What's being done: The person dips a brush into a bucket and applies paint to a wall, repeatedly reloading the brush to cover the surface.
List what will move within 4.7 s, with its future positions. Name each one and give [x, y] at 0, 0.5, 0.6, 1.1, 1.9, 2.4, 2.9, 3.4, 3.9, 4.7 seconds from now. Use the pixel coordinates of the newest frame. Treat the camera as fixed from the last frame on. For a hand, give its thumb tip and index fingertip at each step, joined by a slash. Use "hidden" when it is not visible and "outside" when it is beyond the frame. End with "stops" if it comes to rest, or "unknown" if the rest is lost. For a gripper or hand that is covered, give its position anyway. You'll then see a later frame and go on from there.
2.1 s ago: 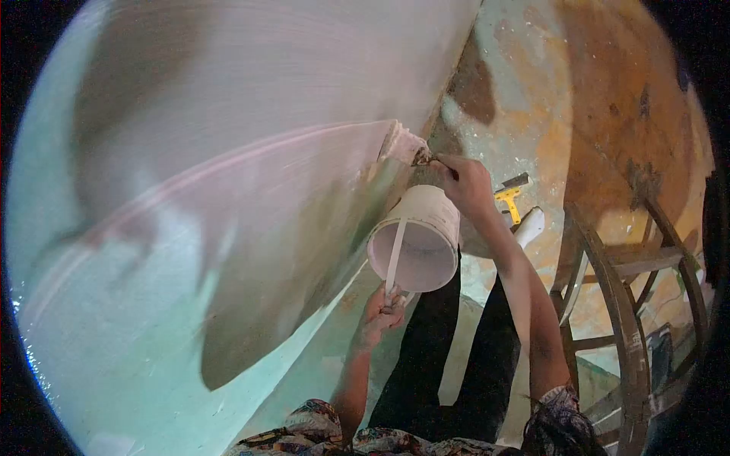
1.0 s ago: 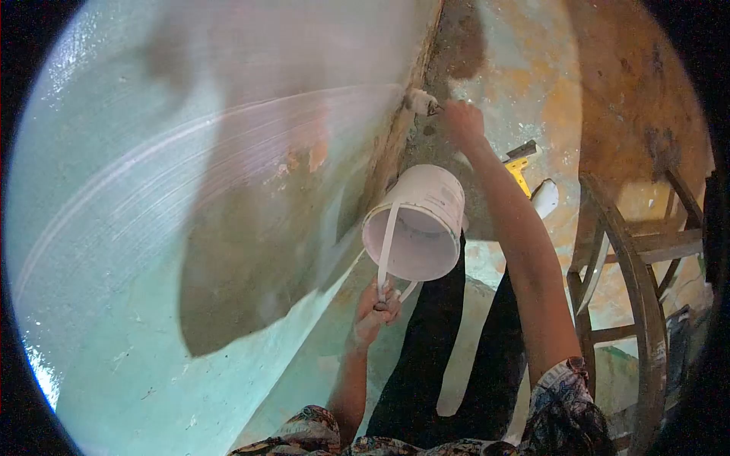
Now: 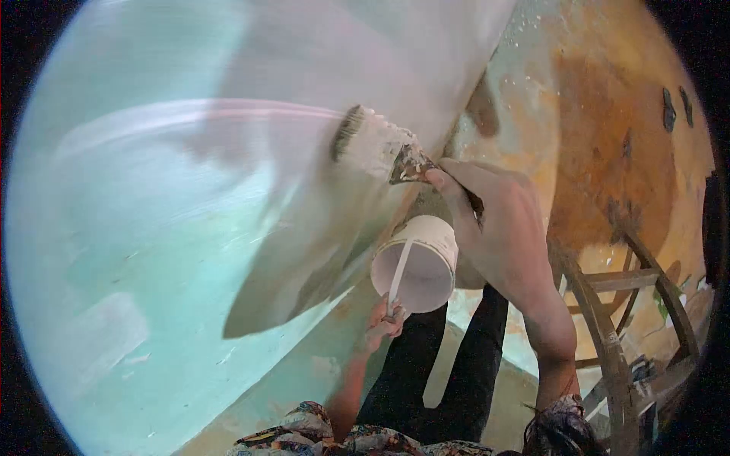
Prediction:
white paint bucket: [415, 266] [400, 297] [410, 290] [396, 306] [389, 292] [416, 275] [403, 280] [414, 253] [428, 241] [383, 298]
wide paintbrush: [390, 154] [101, 318] [161, 263] [207, 271] [284, 285] [398, 202] [232, 178] [432, 162] [449, 164] [377, 167]
left hand: [397, 323]/[400, 301] [393, 348]/[397, 320] [393, 347]/[395, 322] [393, 337]/[397, 302] [391, 333]/[393, 297] [401, 330]/[406, 306] [389, 325]/[397, 296] [396, 305]/[399, 288] [406, 297]/[406, 283] [377, 348]/[382, 328]
right hand: [442, 180]/[444, 173] [335, 451]/[332, 394] [412, 393]/[422, 337] [291, 307]/[273, 264] [340, 310]/[342, 283] [420, 222]/[421, 212] [297, 199]/[305, 178] [446, 174]/[448, 171] [455, 172]/[462, 176] [409, 192]/[420, 195]

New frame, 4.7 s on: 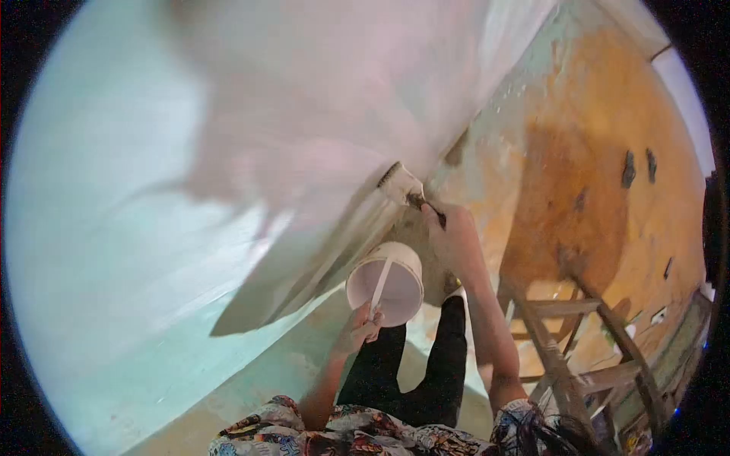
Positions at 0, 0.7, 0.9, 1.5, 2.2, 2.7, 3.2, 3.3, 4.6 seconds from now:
white paint bucket: [386, 285] [299, 396] [290, 412] [320, 433] [317, 430] [304, 438] [299, 451] outside outside
wide paintbrush: [409, 193] [277, 394] [328, 393] [302, 296] [274, 312] [386, 283] [357, 433] outside [340, 448]
left hand: [379, 322]/[383, 308] [304, 403]/[307, 396] [298, 419]/[301, 413] [313, 439]/[309, 432] [309, 436]/[304, 428] [292, 444]/[286, 435] outside/[290, 443] outside/[288, 447] outside
right hand: [428, 209]/[430, 212] [304, 417]/[314, 420] [350, 413]/[350, 415] [324, 316]/[325, 300] [306, 339]/[305, 320] [394, 291]/[402, 285] [387, 453]/[392, 434] outside outside/[353, 451]

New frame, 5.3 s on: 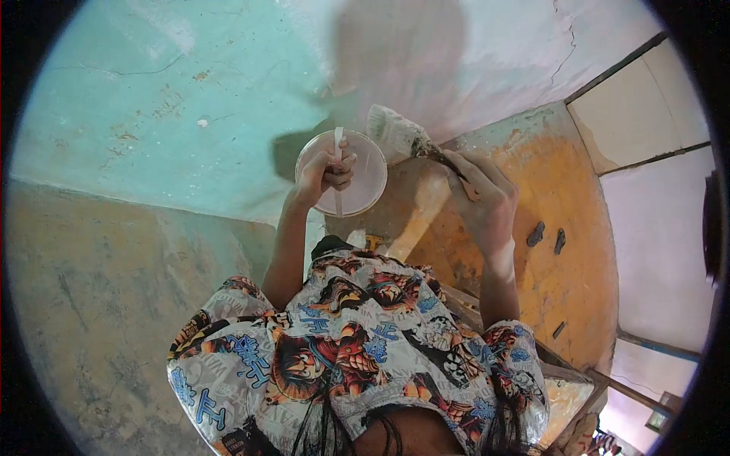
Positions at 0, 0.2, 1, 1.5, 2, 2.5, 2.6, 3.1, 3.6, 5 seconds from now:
white paint bucket: [342, 172] [345, 174] [337, 175] [329, 176] [332, 181] [327, 184] [326, 184] [330, 185] [358, 185] [344, 193]
wide paintbrush: [413, 142] [421, 132] [380, 175] [377, 186] [378, 175] [381, 175] [384, 167] [365, 204] [396, 197] [370, 94]
left hand: [337, 159]/[345, 148] [337, 156]/[349, 148] [330, 161]/[339, 152] [321, 164]/[328, 154] [323, 167]/[332, 156] [316, 170]/[325, 160] [314, 170]/[321, 161] [308, 179]/[317, 169] [339, 179]/[342, 175] [335, 218]/[329, 213]
right hand: [452, 170]/[454, 154] [461, 166]/[466, 149] [412, 194]/[405, 181] [411, 199]/[401, 187] [410, 198]/[408, 184] [411, 197]/[407, 180] [413, 195]/[411, 179] [389, 208]/[391, 206] [412, 212]/[414, 211] [380, 107]/[378, 108]

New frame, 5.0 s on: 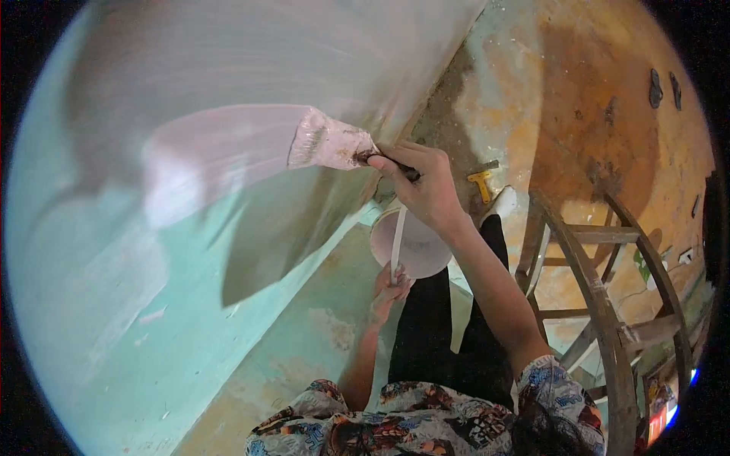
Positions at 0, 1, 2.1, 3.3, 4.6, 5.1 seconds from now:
white paint bucket: [409, 241] [418, 216] [418, 206] [399, 217] [408, 193] [399, 217]
wide paintbrush: [348, 147] [423, 138] [357, 150] [411, 144] [428, 138] [381, 135]
left hand: [403, 285]/[400, 272] [399, 275]/[397, 259] [399, 275]/[394, 253] [384, 272]/[382, 259] [395, 243]/[387, 235] [390, 261]/[383, 253]
right hand: [375, 162]/[378, 151] [434, 147]/[440, 152] [397, 188]/[403, 172] [430, 164]/[432, 157] [435, 146]/[441, 151] [411, 158]/[416, 150]

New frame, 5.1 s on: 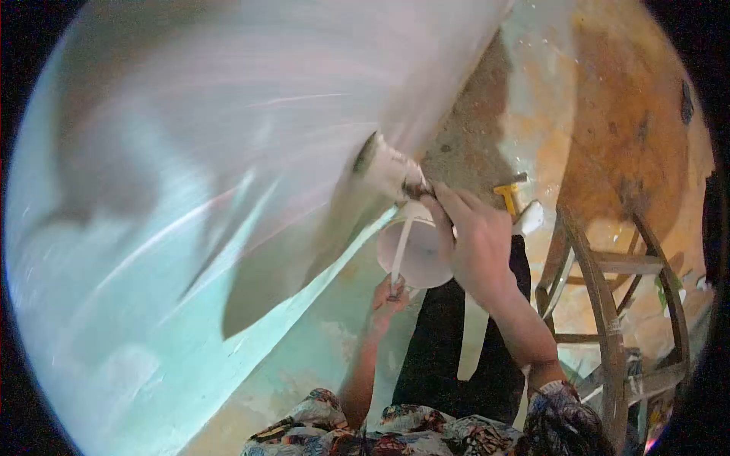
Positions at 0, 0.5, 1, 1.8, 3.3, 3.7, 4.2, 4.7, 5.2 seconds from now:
white paint bucket: [415, 247] [425, 239] [414, 250] [418, 228] [414, 233] [415, 229] [383, 369] [316, 440] [283, 445]
wide paintbrush: [396, 174] [127, 408] [378, 146] [457, 135] [431, 156] [450, 164] [536, 244] [495, 357] outside
left hand: [405, 296]/[398, 286] [395, 321]/[388, 308] [398, 301]/[393, 291] [400, 288]/[397, 273] [397, 288]/[394, 273] [394, 281]/[390, 274] [349, 402]/[342, 388] [316, 447]/[311, 431] [287, 453]/[286, 440]
right hand: [434, 205]/[440, 193] [230, 428]/[216, 405] [416, 171]/[419, 155] [467, 154]/[471, 154] [441, 168]/[442, 164] [460, 179]/[464, 179] [541, 265]/[543, 261] [510, 383]/[519, 370] outside

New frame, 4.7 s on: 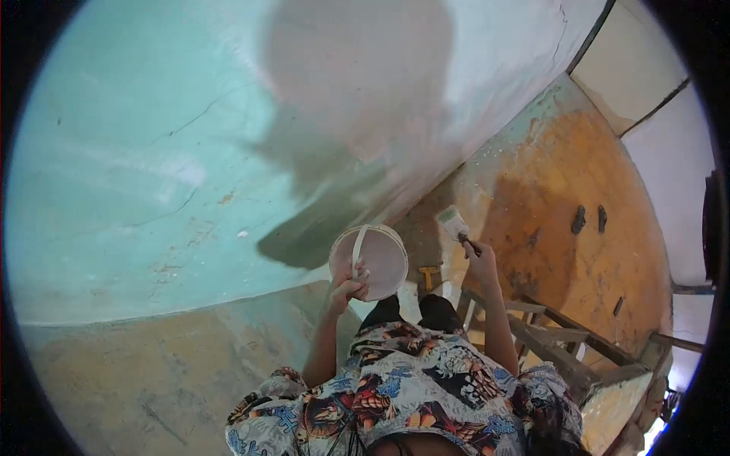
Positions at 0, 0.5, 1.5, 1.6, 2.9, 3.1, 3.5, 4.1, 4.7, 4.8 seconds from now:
white paint bucket: [370, 262] [329, 276] [301, 287] [302, 289] [325, 263] [322, 262] [323, 260] [331, 258] [340, 258] [341, 259]
wide paintbrush: [457, 228] [396, 257] hidden hidden [379, 270] [386, 268] [385, 266] [388, 264] [399, 265] [400, 260]
left hand: [360, 280]/[362, 261] [324, 292]/[338, 267] [297, 292]/[313, 260] [297, 293]/[313, 263] [319, 274]/[329, 252] [319, 271]/[327, 251] [322, 269]/[329, 247] [324, 268]/[332, 246] stops
right hand: [467, 240]/[468, 246] [426, 268]/[429, 261] [333, 263]/[329, 260] [329, 269]/[325, 265] [401, 283]/[401, 274] [405, 279]/[404, 272] [405, 274]/[405, 268] [409, 274]/[411, 265] [415, 278]/[417, 268] [415, 273]/[418, 266]

